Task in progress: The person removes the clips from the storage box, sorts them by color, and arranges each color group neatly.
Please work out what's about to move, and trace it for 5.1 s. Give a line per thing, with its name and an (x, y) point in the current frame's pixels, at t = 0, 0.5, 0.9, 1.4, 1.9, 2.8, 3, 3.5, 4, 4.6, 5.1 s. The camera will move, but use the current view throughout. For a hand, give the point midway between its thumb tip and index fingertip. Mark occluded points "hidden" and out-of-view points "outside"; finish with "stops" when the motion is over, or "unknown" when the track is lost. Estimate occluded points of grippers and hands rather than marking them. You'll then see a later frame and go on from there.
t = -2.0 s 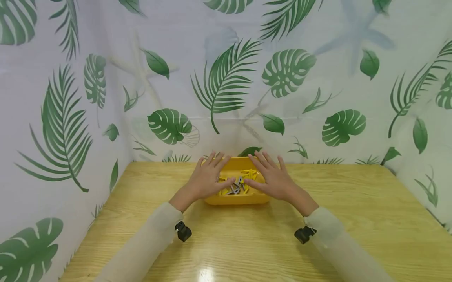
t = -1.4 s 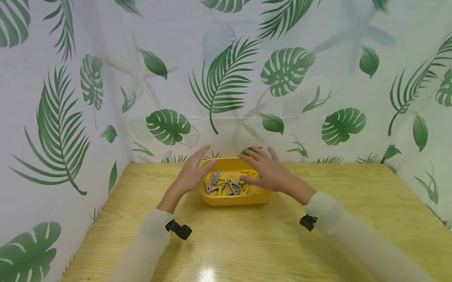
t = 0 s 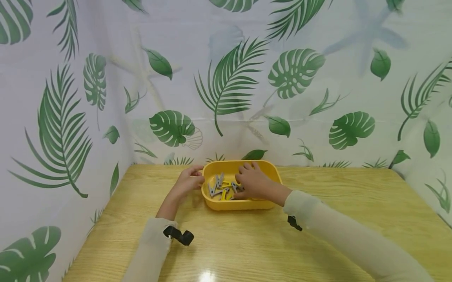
gray clothespin: (235, 187) (236, 188) (239, 193) (240, 193) (239, 192) (251, 179) (263, 170) (299, 173) (301, 186) (300, 188) (298, 188)
right hand: (244, 188) (248, 188) (250, 182) (250, 187) (250, 185) (262, 173) (276, 168) (307, 171) (308, 183) (308, 188) (307, 190)

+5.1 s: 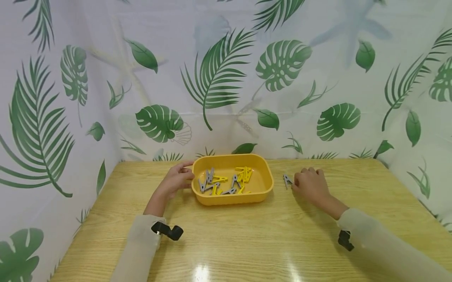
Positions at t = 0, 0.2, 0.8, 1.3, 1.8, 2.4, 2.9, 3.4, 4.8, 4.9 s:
right hand: (296, 182) (296, 182) (295, 181) (286, 169) (257, 163) (239, 177) (244, 180) (246, 183) (245, 167) (248, 166)

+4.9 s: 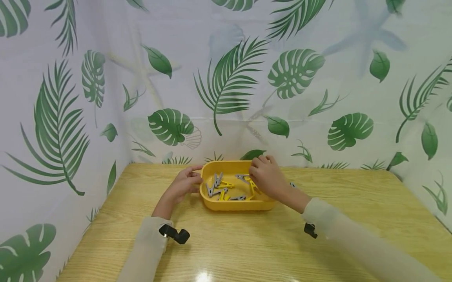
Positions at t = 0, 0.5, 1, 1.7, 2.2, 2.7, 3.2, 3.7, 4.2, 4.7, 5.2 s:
gray clothespin: (243, 179) (264, 169) (291, 170) (304, 183) (306, 188) (304, 188) stops
right hand: (256, 172) (277, 166) (301, 168) (314, 179) (314, 184) (314, 189) (311, 192) (311, 192) (306, 182) (273, 165) (240, 168)

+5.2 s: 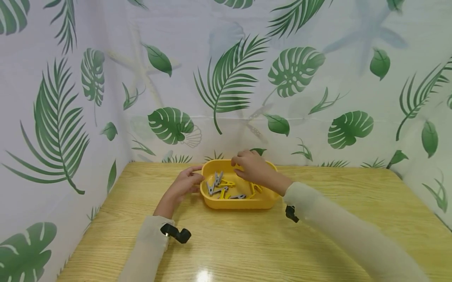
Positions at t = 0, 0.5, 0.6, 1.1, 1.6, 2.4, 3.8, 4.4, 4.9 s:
gray clothespin: (218, 179) (218, 179) (218, 179) (219, 180) (223, 181) (263, 169) (314, 188) (312, 188) (309, 187)
right hand: (240, 167) (231, 171) (230, 170) (230, 171) (237, 176) (275, 170) (318, 191) stops

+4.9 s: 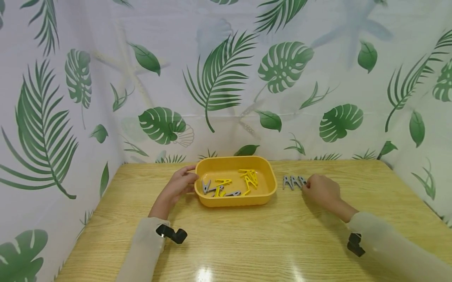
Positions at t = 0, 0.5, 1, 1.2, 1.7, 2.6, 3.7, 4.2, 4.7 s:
gray clothespin: (234, 193) (234, 193) (234, 193) (234, 193) (234, 193) (230, 193) (241, 179) (285, 168) (326, 177)
right hand: (308, 185) (309, 183) (287, 167) (271, 165) (247, 178) (237, 188) (250, 178) (289, 169) (325, 177)

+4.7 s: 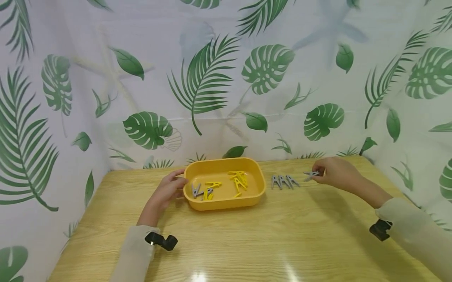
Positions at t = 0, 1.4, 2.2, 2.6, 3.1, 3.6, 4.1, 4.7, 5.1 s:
gray clothespin: (311, 175) (299, 179) stops
gray clothespin: (205, 192) (205, 192) (205, 192) (205, 192) (205, 192) (205, 192) (199, 193) (214, 186) (213, 186)
right hand: (311, 175) (299, 172) (296, 169) (288, 162) (243, 165) (217, 183) (209, 190) (221, 185) (218, 185)

